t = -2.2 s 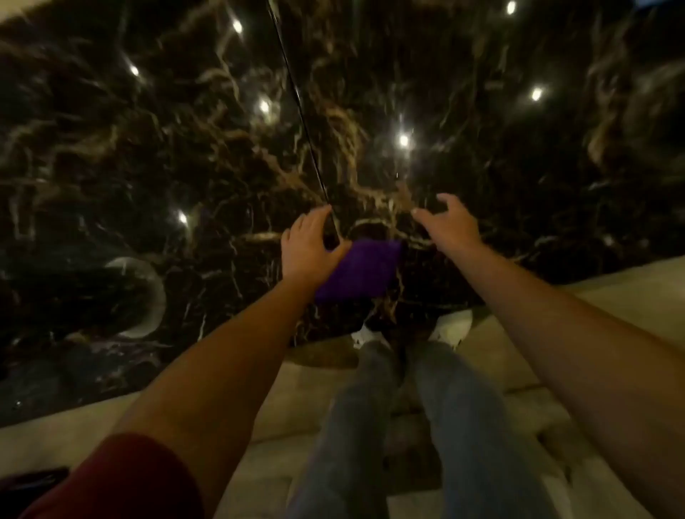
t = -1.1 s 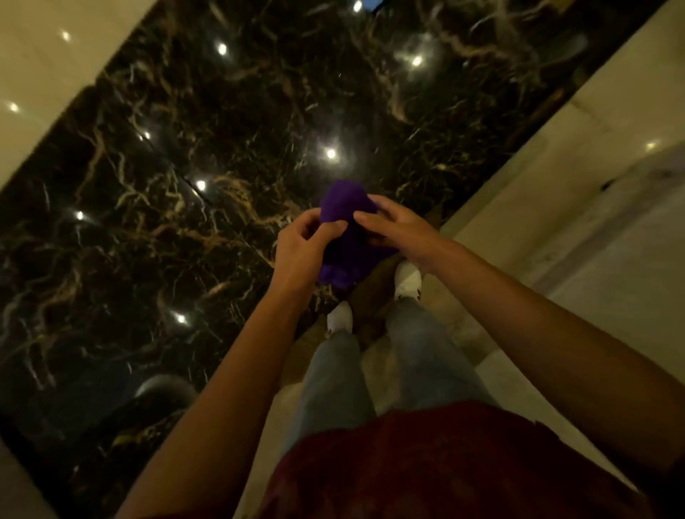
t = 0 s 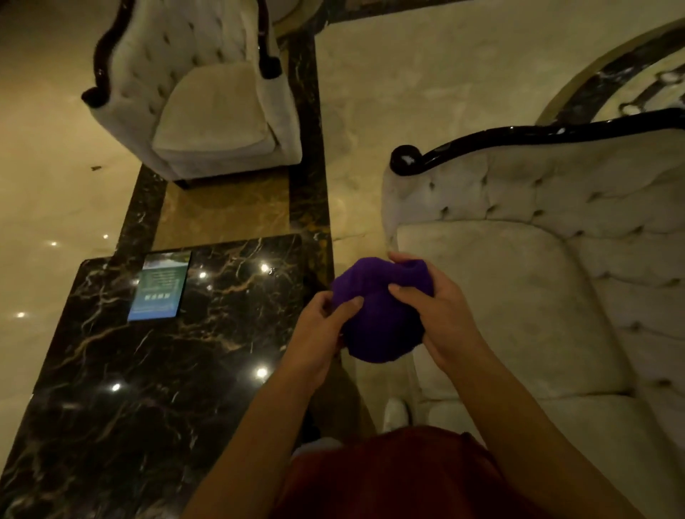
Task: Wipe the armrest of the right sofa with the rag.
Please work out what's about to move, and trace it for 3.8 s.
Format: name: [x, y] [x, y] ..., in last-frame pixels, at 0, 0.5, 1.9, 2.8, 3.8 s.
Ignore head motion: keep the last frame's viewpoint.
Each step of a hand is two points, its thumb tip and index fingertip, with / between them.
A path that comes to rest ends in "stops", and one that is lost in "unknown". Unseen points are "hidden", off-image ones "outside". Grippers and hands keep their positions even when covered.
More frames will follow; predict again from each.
purple rag: [381, 309] [392, 164] [414, 129] [429, 139] [458, 124]
left hand: [362, 297]/[353, 290] [387, 177]/[387, 170] [396, 127]/[405, 136] [392, 160]/[392, 158] [415, 164]/[421, 152]
right hand: [387, 284]/[390, 253] [420, 146]/[432, 137] [410, 130]/[427, 125] [427, 148]/[435, 141] [456, 129]/[468, 121]

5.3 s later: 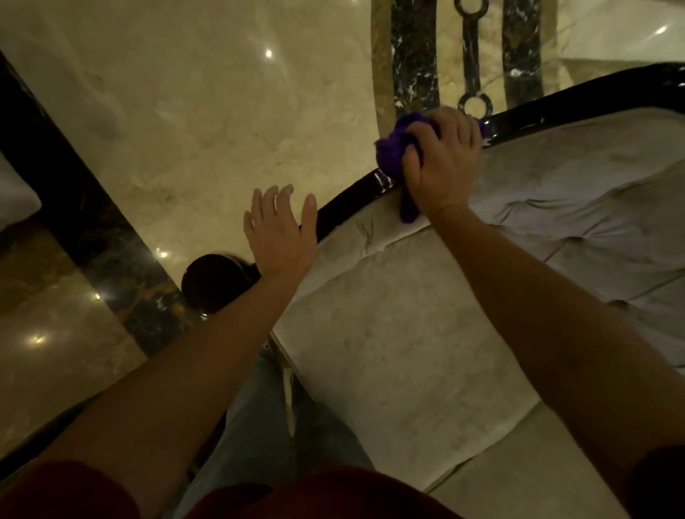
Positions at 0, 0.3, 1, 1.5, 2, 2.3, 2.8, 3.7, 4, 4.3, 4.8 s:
purple rag: [407, 153] [376, 173] [442, 136] [529, 115] [517, 109] [585, 97] outside outside outside outside outside
left hand: [305, 198]/[289, 189] [323, 209]/[297, 181] [371, 179]/[356, 148] [436, 145]/[431, 113] [458, 150]/[451, 121] [477, 149]/[464, 105] [511, 172]/[533, 118] [577, 153]/[610, 93] [568, 150]/[610, 93] stops
right hand: [411, 148]/[415, 135] [380, 172]/[373, 149] [433, 141]/[439, 116] [517, 128]/[519, 91] [483, 126]/[491, 102] [551, 99]/[560, 79] [644, 58]/outside outside outside outside outside

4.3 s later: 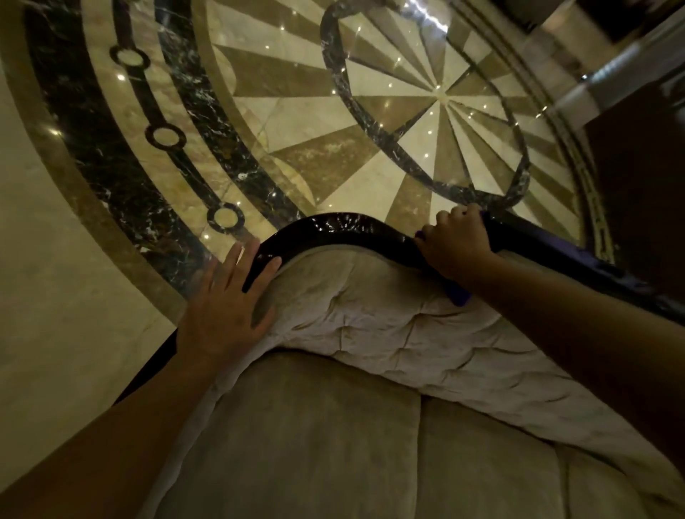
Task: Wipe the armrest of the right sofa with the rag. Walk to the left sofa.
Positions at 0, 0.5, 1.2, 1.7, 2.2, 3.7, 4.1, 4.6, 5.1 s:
purple rag: [455, 262] [464, 253] [358, 224] [203, 322] outside outside outside outside outside
left hand: [274, 305]/[269, 255] [272, 305]/[268, 255] [277, 312]/[264, 254] outside/[58, 482] outside outside outside outside outside
right hand: [420, 236]/[441, 229] [418, 241]/[436, 240] [309, 208]/[318, 206] [146, 354]/[153, 344] [110, 468]/outside outside outside outside outside

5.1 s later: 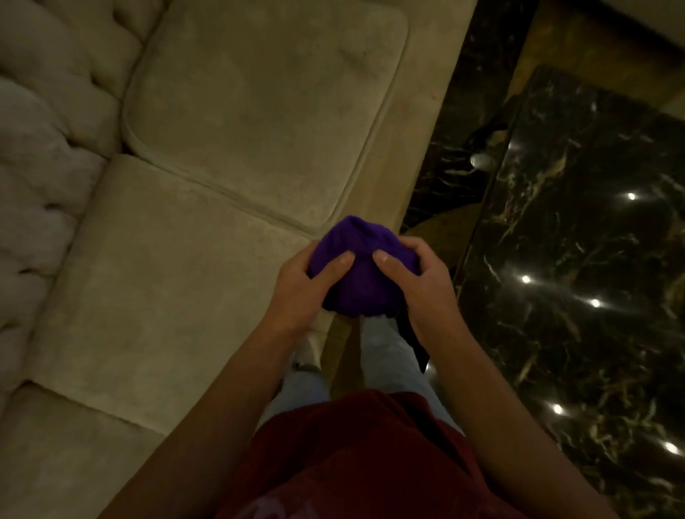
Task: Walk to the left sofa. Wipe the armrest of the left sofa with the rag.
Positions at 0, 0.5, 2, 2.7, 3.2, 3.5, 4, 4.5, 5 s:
purple rag: [362, 268] [433, 74] outside outside outside outside outside outside outside
left hand: [349, 253]/[346, 237] [414, 42]/[416, 38] outside outside outside outside outside outside outside
right hand: [378, 254]/[384, 244] [462, 8]/[432, 36] outside outside outside outside outside outside outside

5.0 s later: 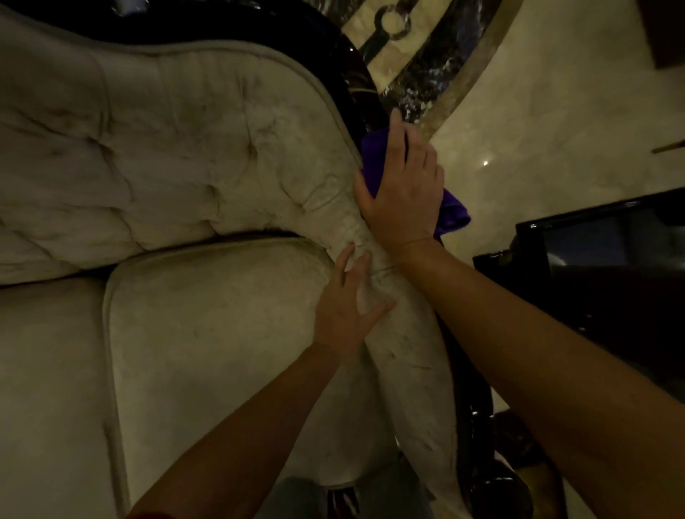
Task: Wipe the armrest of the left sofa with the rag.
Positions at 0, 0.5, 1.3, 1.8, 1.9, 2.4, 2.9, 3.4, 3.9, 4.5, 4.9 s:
purple rag: [398, 182] [381, 145] [293, 32] [196, 3] [169, 0] outside outside outside [256, 10] [429, 269] [469, 423]
left hand: [396, 294]/[369, 243] [279, 177]/[253, 118] [283, 185]/[252, 117] [275, 190]/[257, 128] [272, 194]/[259, 135] [71, 112]/[89, 86] outside outside outside outside [290, 509]/[274, 480]
right hand: [360, 163]/[403, 112] [342, 127]/[390, 70] [243, 44]/outside outside outside outside outside outside outside [400, 267]/[450, 234] [456, 434]/[490, 389]

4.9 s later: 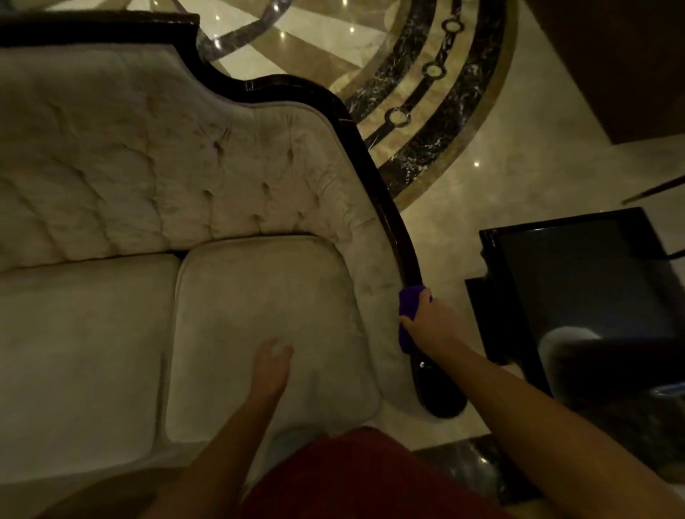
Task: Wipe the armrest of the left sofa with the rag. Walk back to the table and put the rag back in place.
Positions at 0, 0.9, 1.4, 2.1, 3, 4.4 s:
purple rag: [413, 316] outside outside outside outside outside
left hand: [290, 353]/[281, 344] outside outside outside outside outside

